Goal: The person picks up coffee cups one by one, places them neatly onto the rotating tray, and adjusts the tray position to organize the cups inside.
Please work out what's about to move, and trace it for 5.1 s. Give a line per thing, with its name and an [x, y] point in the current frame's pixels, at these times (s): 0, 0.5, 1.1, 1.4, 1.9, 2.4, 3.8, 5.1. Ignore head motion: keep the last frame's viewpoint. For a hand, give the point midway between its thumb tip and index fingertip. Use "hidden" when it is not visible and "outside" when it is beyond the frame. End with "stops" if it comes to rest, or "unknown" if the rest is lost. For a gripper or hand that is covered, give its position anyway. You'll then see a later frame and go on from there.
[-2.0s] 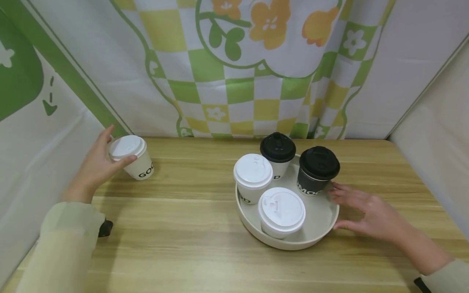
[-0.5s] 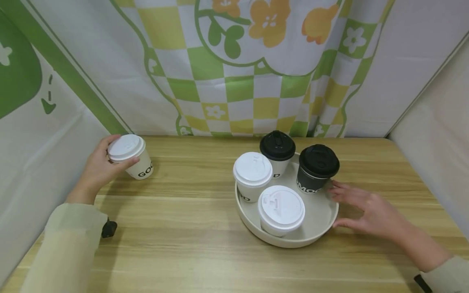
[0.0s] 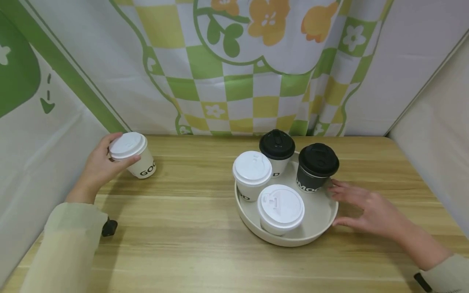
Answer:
white paper coffee cup with white lid: [134, 155] [143, 154] [162, 158] [169, 163] [188, 176] [199, 183] [203, 189] [206, 190]
left hand: [127, 144] [136, 144] [157, 149] [165, 156] [183, 170] [194, 178] [199, 183] [201, 185]

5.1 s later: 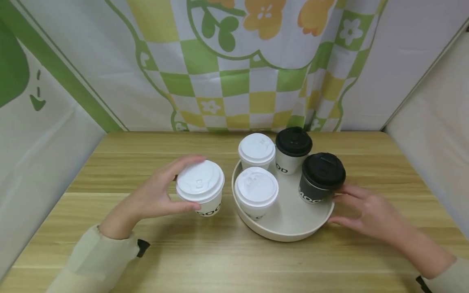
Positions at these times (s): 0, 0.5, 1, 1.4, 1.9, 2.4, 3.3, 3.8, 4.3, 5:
white paper coffee cup with white lid: [202, 187] [203, 188] [200, 189] [200, 188] [203, 192] [205, 193] [234, 200] [267, 205] [283, 203] [291, 209]
left hand: [198, 183] [199, 183] [195, 183] [195, 183] [197, 187] [199, 188] [228, 196] [262, 202] [278, 198] [286, 205]
right hand: [321, 209] [321, 213] [327, 194] [323, 197] [320, 205] stops

